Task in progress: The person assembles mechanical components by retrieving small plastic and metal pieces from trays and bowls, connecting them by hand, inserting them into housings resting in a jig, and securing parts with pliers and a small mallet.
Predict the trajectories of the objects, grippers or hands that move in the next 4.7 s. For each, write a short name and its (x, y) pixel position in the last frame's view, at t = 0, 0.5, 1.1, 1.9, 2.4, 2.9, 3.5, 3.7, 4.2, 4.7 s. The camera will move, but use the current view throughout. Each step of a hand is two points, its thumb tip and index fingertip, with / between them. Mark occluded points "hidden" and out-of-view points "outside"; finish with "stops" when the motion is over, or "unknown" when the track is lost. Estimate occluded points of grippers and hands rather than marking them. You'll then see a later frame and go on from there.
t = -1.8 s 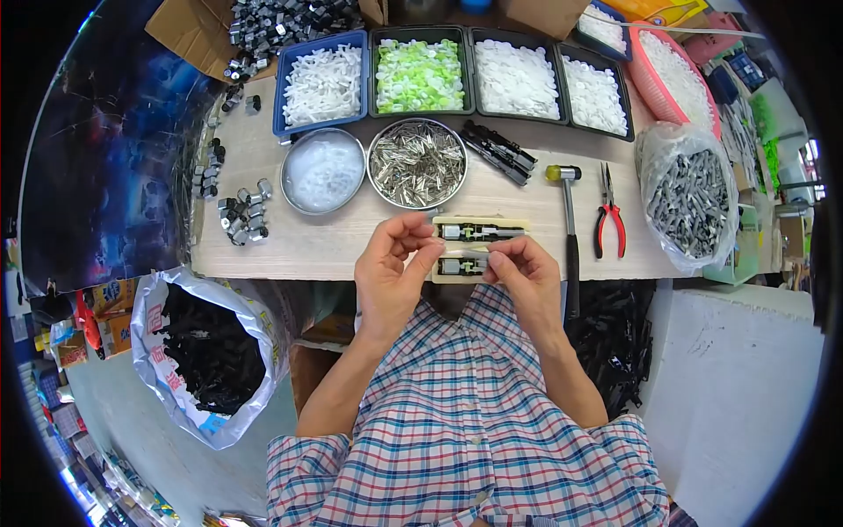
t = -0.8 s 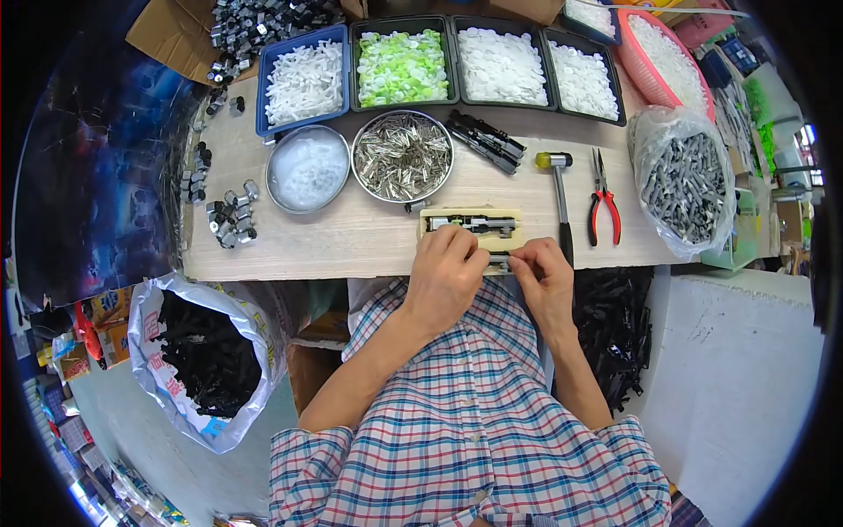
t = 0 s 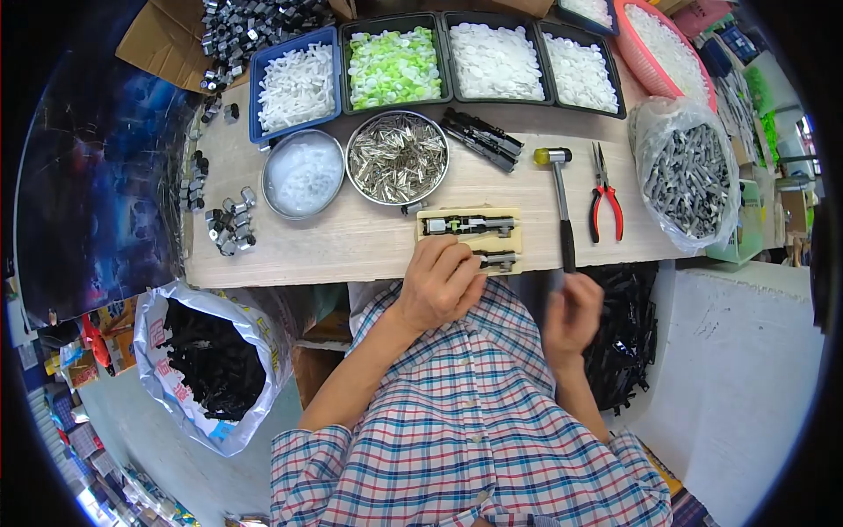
black plastic cover: hidden hidden hidden hidden (623, 309) (443, 275) (461, 230) (459, 231) (471, 232) (471, 232)
black plastic cover: hidden hidden hidden hidden hidden (415, 261) (359, 290) (358, 291) (459, 283) (453, 270)
left hand: (474, 272)/(477, 262) (389, 240)/(391, 228) (416, 252)/(420, 239) (593, 349)/(608, 304) (621, 336)/(621, 301) (454, 284)/(466, 263) (379, 281)/(389, 260) (380, 282)/(391, 263) (450, 295)/(437, 264) (428, 276)/(423, 249)
right hand: (554, 292)/(566, 277) (577, 308)/(587, 300) (633, 289)/(632, 297) (644, 272)/(644, 282) (642, 272)/(631, 281) (475, 310)/(472, 285) (490, 239)/(487, 214) (489, 237)/(486, 210) (490, 291)/(495, 269) (491, 272)/(492, 248)

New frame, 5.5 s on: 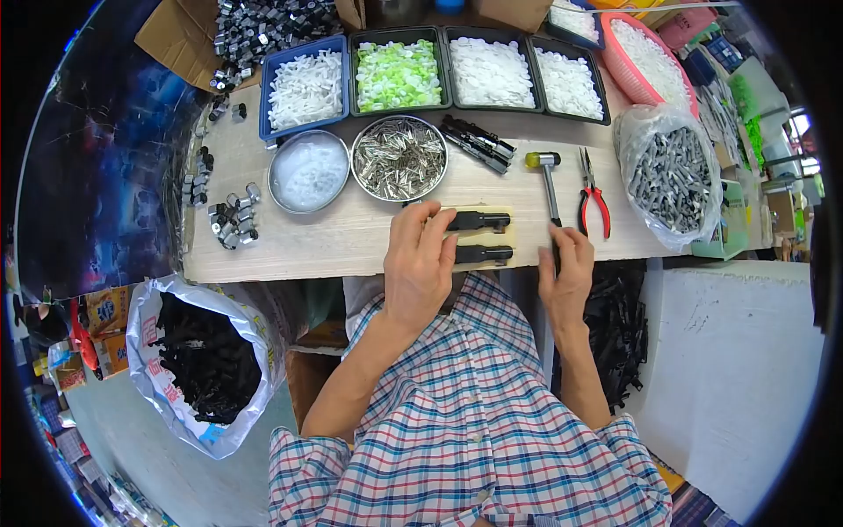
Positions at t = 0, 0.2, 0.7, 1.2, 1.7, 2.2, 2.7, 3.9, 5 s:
small mallet with yellow head: (553, 215) (561, 225) (523, 268) (545, 296) (520, 289) (487, 256) (478, 248) (556, 207) (556, 207)
red-handled pliers: (591, 194) (591, 194) (591, 194) (591, 194) (591, 194) (591, 194) (591, 194) (536, 272) (504, 292)
black plastic cover: (472, 220) (472, 220) (472, 220) (472, 220) (472, 220) (472, 220) (472, 220) (472, 220) (460, 264)
black housing with assembled mechanism: (472, 223) (472, 223) (472, 223) (472, 223) (472, 223) (472, 223) (472, 223) (472, 223) (459, 265)
left hand: (450, 237)/(450, 212) (482, 250)/(468, 201) (476, 278)/(467, 216) (477, 274)/(466, 212) (475, 279)/(456, 220) (410, 289)/(417, 262) (400, 279)/(415, 261) (398, 259)/(413, 251) (459, 277)/(458, 252)
right hand: (549, 251)/(556, 226) (560, 265)/(572, 237) (532, 305)/(538, 273) (551, 335)/(556, 307) (535, 333)/(537, 304) (509, 299)/(508, 276) (502, 290)/(506, 273) (536, 300)/(534, 283) (517, 322)/(512, 297)

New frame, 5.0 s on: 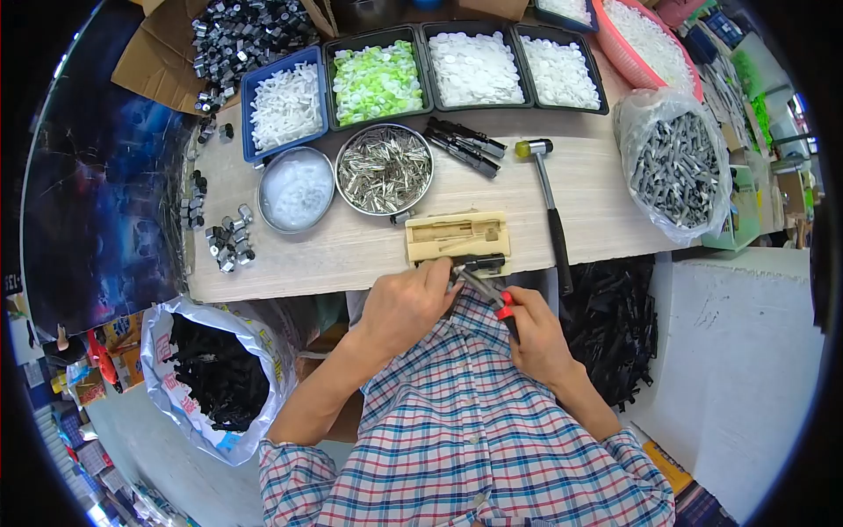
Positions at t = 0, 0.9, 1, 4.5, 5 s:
red-handled pliers: (498, 302) (530, 302) (529, 297) (601, 198) (601, 198)
black plastic cover: (445, 281) (469, 285) hidden hidden hidden
black plastic cover: (468, 262) (468, 262) (495, 260) hidden hidden
black housing with assembled mechanism: (445, 281) (469, 285) hidden hidden hidden
black housing with assembled mechanism: (468, 263) (468, 263) (495, 260) hidden hidden
left hand: (450, 290)/(445, 266) (485, 289)/(478, 269) (482, 277)/(488, 253) unknown
right hand: (513, 331)/(506, 307) (533, 331)/(530, 309) (531, 327)/(526, 307) unknown

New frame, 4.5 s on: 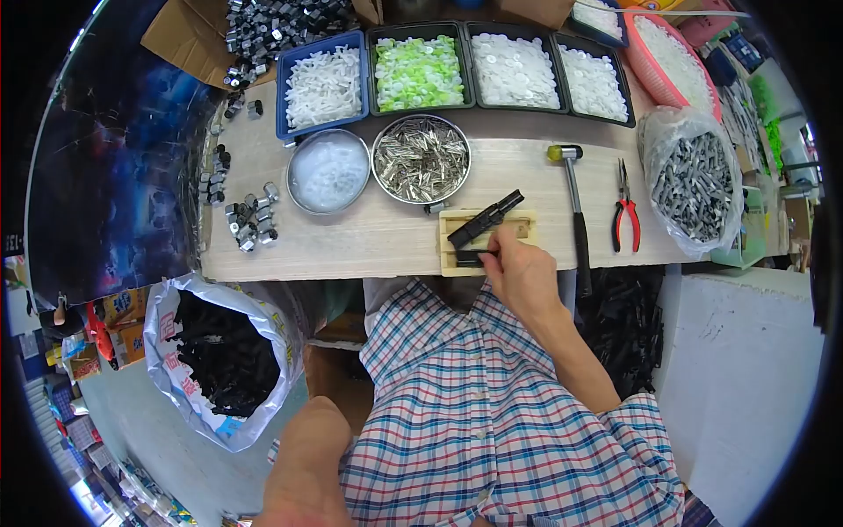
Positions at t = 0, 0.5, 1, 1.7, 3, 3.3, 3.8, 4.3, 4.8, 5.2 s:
chrome and black cap: hidden hidden hidden hidden (401, 240) (468, 227) (457, 224) stops
chrome and black cap: hidden hidden hidden hidden (346, 250) (354, 243) (423, 263) (441, 261) (458, 258) (458, 259)
bunch of chrome and black caps: hidden hidden hidden (245, 222) (324, 238) (324, 239) (316, 244) stops
small white plastic piece: hidden hidden hidden hidden hidden hidden hidden hidden (438, 74) (475, 164)

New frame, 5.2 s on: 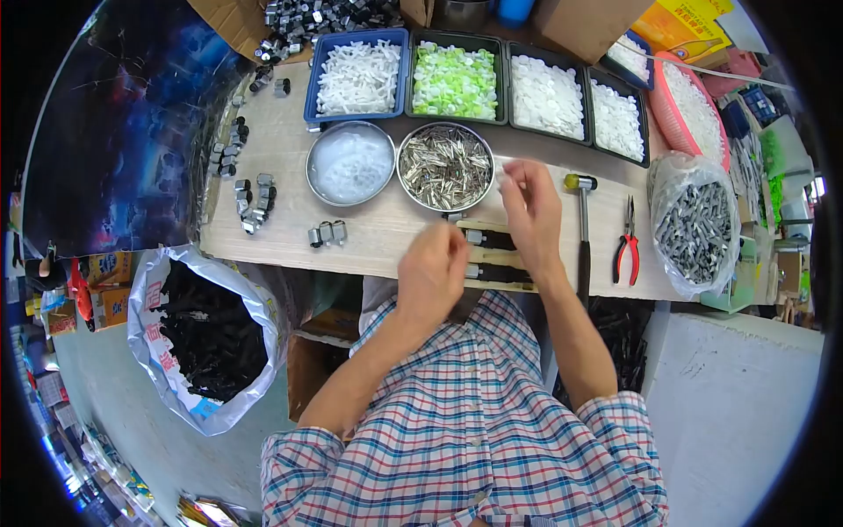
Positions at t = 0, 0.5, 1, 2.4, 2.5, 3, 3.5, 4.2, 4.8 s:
small white plastic piece: (502, 180) (521, 254) (505, 250) (625, 302) hidden hidden hidden (521, 268) (512, 273)
small metal spring clip: hidden hidden hidden hidden hidden hidden (455, 168) (508, 266) (504, 273)
left hand: (464, 247)/(458, 239) (457, 178)/(455, 174) (454, 180)/(453, 173) (462, 179)/(460, 162) (459, 177)/(458, 163) (456, 175)/(453, 169) (456, 176)/(456, 169) (496, 268)/(500, 259) (500, 277)/(492, 259)
right hand: (503, 179)/(510, 180) (521, 260)/(523, 249) (506, 253)/(506, 243) (633, 283)/(626, 293) (705, 324)/(693, 345) (757, 399)/(746, 402) (754, 410)/(752, 400) (523, 272)/(527, 259) (512, 281)/(519, 268)

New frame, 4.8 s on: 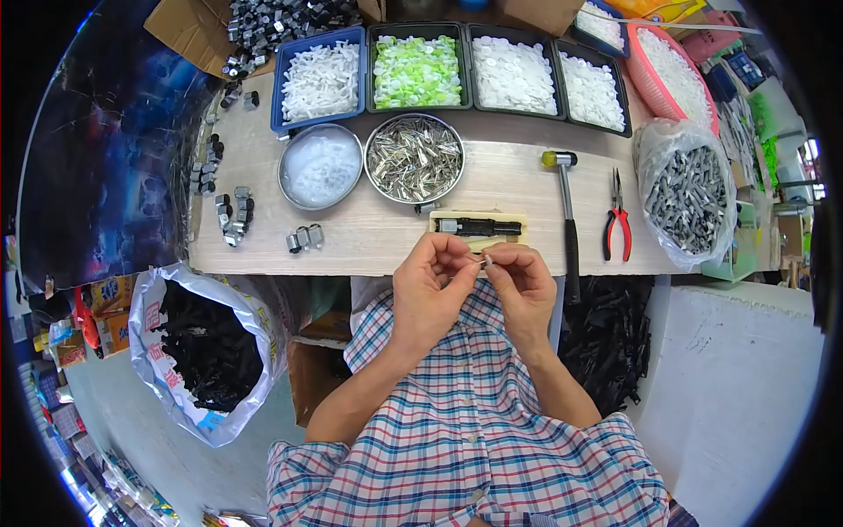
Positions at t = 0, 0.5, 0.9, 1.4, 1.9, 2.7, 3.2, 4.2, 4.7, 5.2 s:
small white plastic piece: (487, 260) (481, 259) (483, 259) (484, 270) (481, 265) (462, 270) (464, 228) stops
small metal spring clip: (478, 261) (476, 262) (478, 261) (479, 272) (476, 266) (462, 273) (464, 229) hidden hidden hidden
small white plastic piece: hidden hidden hidden hidden hidden hidden hidden hidden (415, 81) (446, 143)
small metal spring clip: hidden hidden hidden hidden hidden hidden hidden hidden (416, 156) (431, 171)
left hand: (474, 265)/(465, 248) (470, 264)/(458, 246) (471, 263)/(459, 245) (471, 272)/(462, 250) (470, 269)/(462, 251) (461, 263)/(456, 247) (450, 246)/(454, 231) (415, 171)/(414, 154) (419, 165)/(417, 160) (428, 177)/(433, 174)
right hand: (489, 268)/(494, 254) (486, 267)/(489, 257) (485, 268)/(490, 257) (482, 277)/(491, 267) (485, 269)/(488, 262) (470, 282)/(472, 273) (482, 235)/(481, 226) (453, 94)/(454, 86) (413, 92)/(417, 86) (458, 144)/(457, 140)

